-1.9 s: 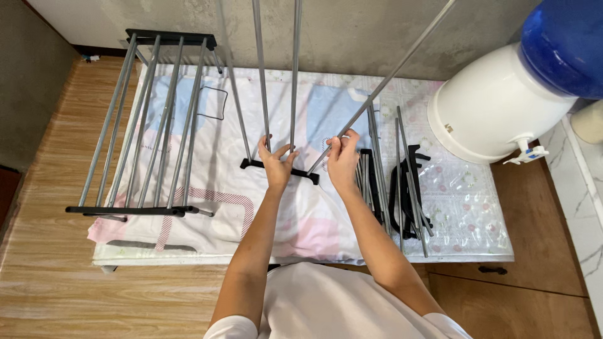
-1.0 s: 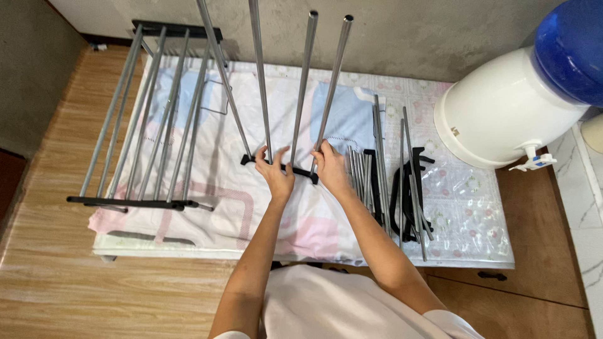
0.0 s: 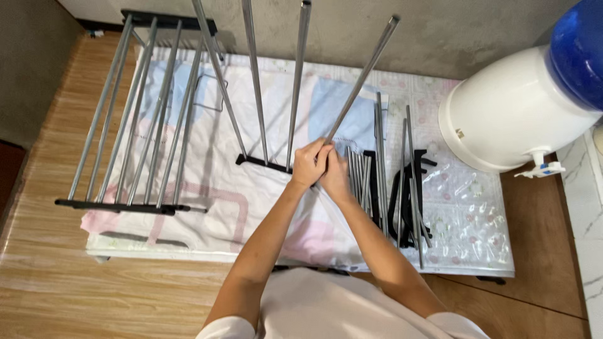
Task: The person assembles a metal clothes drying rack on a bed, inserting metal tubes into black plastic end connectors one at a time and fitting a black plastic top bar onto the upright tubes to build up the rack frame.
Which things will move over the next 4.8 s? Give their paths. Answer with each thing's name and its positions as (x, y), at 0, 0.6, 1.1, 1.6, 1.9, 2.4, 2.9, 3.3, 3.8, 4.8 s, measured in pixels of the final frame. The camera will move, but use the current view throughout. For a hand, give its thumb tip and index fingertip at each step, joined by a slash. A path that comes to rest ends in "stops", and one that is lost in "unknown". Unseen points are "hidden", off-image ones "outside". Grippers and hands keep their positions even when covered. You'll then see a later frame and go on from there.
rack panel of metal tubes on a black connector: (259, 104) (258, 102) (256, 96) (258, 100) (255, 103) (303, 134) (290, 154) (283, 152) stops
long metal tube: (345, 113) (338, 120) (332, 122) (329, 114) (332, 115) (353, 141) (328, 172) (314, 178) stops
left hand: (329, 144)/(329, 142) (326, 149)/(326, 146) (290, 143)/(274, 134) (288, 143)/(288, 136) (290, 156)/(288, 157) (306, 171)/(303, 169) (290, 194)/(290, 181) (301, 186)/(295, 170) (362, 206)/(366, 185) (372, 198)/(367, 177)
right hand: (319, 159)/(325, 145) (313, 163)/(320, 150) (314, 159)/(318, 156) (312, 158)/(316, 155) (311, 159)/(315, 156) (322, 171)/(329, 170) (303, 191)/(311, 194) (331, 182)/(331, 180) (372, 194)/(380, 185) (378, 186)/(376, 175)

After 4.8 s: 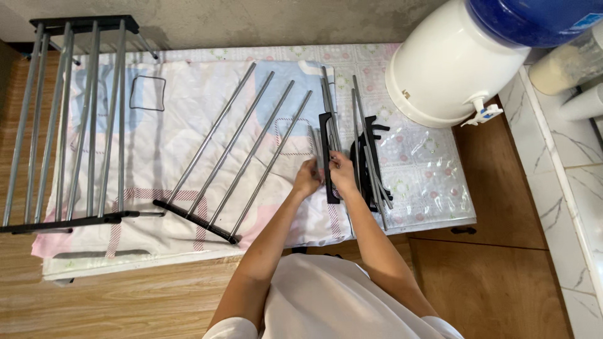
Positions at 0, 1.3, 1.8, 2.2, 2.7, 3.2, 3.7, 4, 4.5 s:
rack panel of metal tubes on a black connector: (232, 143) (240, 128) (216, 130) (197, 134) (179, 128) (180, 130) (182, 130) (184, 130) (189, 132)
long metal tube: (271, 162) (267, 152) (234, 165) (209, 170) (176, 166) (181, 168) (183, 168) (187, 169) (189, 172)
black plastic end bar: (327, 158) (303, 153) (289, 150) (265, 161) (274, 155) (283, 159) (283, 154) (281, 151) (284, 146)
left hand: (326, 171)/(318, 152) (245, 170)/(241, 132) (223, 180)/(217, 144) (236, 170)/(243, 156) (221, 172)/(226, 162) (242, 173)/(246, 168) (246, 177)/(250, 169) (253, 178)/(254, 174) (258, 181)/(258, 177)
right hand: (328, 158)/(326, 148) (297, 151)/(300, 146) (281, 146)/(283, 143) (257, 161)/(258, 157) (277, 159)/(266, 154) (279, 159)/(277, 150) (277, 161)/(290, 156) (275, 167)/(278, 161) (275, 159)/(276, 156)

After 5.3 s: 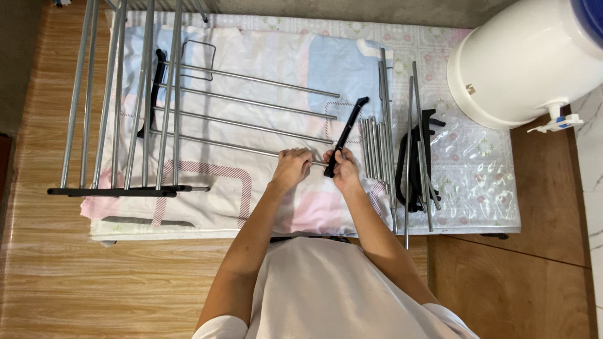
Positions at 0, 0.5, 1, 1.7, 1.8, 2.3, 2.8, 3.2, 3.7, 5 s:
rack panel of metal tubes on a black connector: (243, 108) (242, 108) (242, 118) (243, 117) (243, 117) (241, 117) (237, 128) (237, 131) (235, 132) (235, 138)
long metal tube: (238, 148) (239, 150) (239, 158) (238, 158) (237, 158) (238, 159) (234, 170) (234, 171) (233, 173) (230, 179)
black plastic end bar: (344, 137) (341, 131) (339, 134) (341, 136) (341, 136) (338, 135) (333, 146) (333, 148) (332, 152) (328, 157)
left hand: (310, 165)/(309, 162) (312, 165)/(313, 162) (317, 167)/(313, 166) (325, 147)/(330, 141) (326, 147)/(333, 143) (323, 150)/(328, 145) (322, 156)/(329, 153) (325, 158)/(327, 157) (321, 136)/(324, 131) (317, 145)/(320, 143)
right hand: (336, 144)/(335, 143) (332, 143)/(334, 140) (334, 144)/(332, 142) (336, 143)/(329, 141) (336, 144)/(330, 142) (334, 143)/(328, 145) (328, 152)/(321, 157) (334, 134)/(334, 137) (334, 130)/(334, 126) (327, 143)/(327, 139)

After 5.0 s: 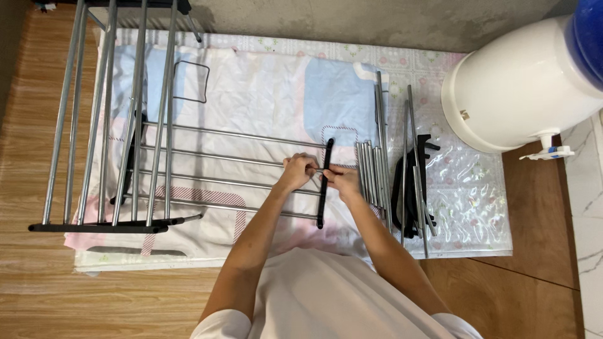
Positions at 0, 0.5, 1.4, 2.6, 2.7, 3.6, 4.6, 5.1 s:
rack panel of metal tubes on a black connector: (229, 164) (231, 166) (231, 164) (235, 160) (237, 155) (277, 145) (336, 125) (322, 129)
long metal tube: (224, 206) (226, 208) (225, 209) (231, 204) (234, 200) (278, 194) (392, 145) (390, 126)
black plastic end bar: (324, 183) (327, 186) (328, 186) (332, 178) (336, 171) (387, 127) outside outside
left hand: (314, 171)/(316, 169) (318, 154)/(322, 145) (318, 151)/(324, 147) (323, 141)/(325, 138) (324, 134)/(327, 130) (311, 159)/(311, 151) (342, 117)/(323, 106) (307, 91)/(294, 57)
right hand: (324, 169)/(324, 164) (332, 150)/(327, 147) (334, 150)/(329, 147) (333, 148)/(331, 141) (337, 150)/(335, 141) (423, 134)/(387, 111) (415, 110)/(436, 78) (397, 98)/(407, 77)

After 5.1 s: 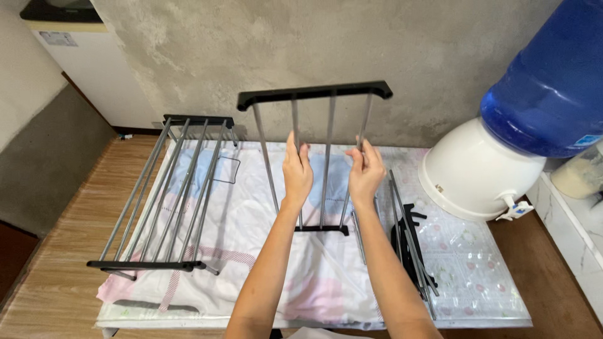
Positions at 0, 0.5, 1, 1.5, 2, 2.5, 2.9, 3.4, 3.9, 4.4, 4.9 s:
rack panel of metal tubes on a black connector: (314, 169) (318, 170) (314, 164) (316, 155) (316, 162) (323, 166) (326, 157) (323, 156) (316, 164) (315, 162) (311, 169)
long metal tube: (356, 165) (358, 173) (357, 164) (356, 151) (357, 161) (363, 162) (363, 153) (362, 152) (355, 162) (355, 159) (353, 165)
black plastic end bar: (315, 92) (332, 90) (327, 85) (324, 87) (325, 88) (330, 93) (323, 87) stops
left hand: (303, 146)/(295, 129) (314, 146)/(298, 124) (320, 92)/(314, 75) (309, 88)/(311, 79) (310, 92)/(315, 79) (364, 96)/(371, 76) (362, 83)/(364, 78) (365, 89)/(369, 77) (340, 111)/(327, 81) (343, 108)/(341, 81) (334, 112)/(326, 68)
right hand: (357, 148)/(359, 136) (339, 104)/(338, 81) (326, 97)/(334, 80) (336, 94)/(332, 83) (345, 102)/(343, 81) (390, 103)/(380, 82) (382, 100)/(377, 76) (382, 102)/(379, 81) (370, 114)/(370, 83) (373, 109)/(369, 81) (336, 117)/(332, 86)

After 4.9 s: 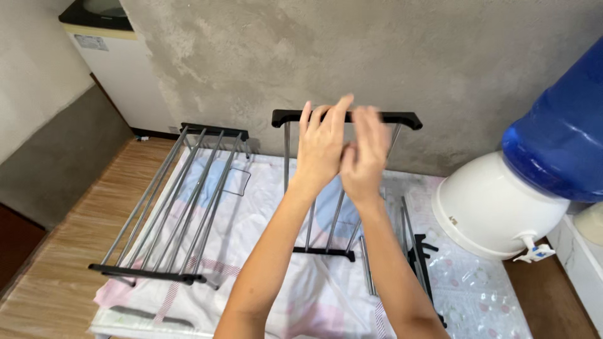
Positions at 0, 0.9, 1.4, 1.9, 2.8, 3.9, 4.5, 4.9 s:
rack panel of metal tubes on a black connector: (325, 196) (323, 197) (331, 194) (333, 175) (298, 138) (243, 204) (179, 195) (177, 191)
long metal tube: (369, 196) (369, 196) (377, 188) (376, 159) (351, 148) (289, 207) (216, 197) (210, 195)
black plastic end bar: (346, 117) (341, 122) (349, 111) (333, 77) hidden (256, 112) (193, 119) (196, 124)
left hand: (353, 140)/(349, 97) (291, 144)/(272, 119) (287, 165)/(290, 157) (292, 172)/(295, 165) (268, 190)/(249, 179) (208, 237)/(193, 227) (160, 225)/(147, 214) (150, 216)/(141, 206)
right hand: (355, 145)/(353, 114) (322, 139)/(315, 119) (344, 167)/(356, 138) (305, 210)/(315, 183) (349, 172)/(348, 159) (283, 242)/(282, 232) (208, 223)/(212, 217) (193, 217)/(202, 212)

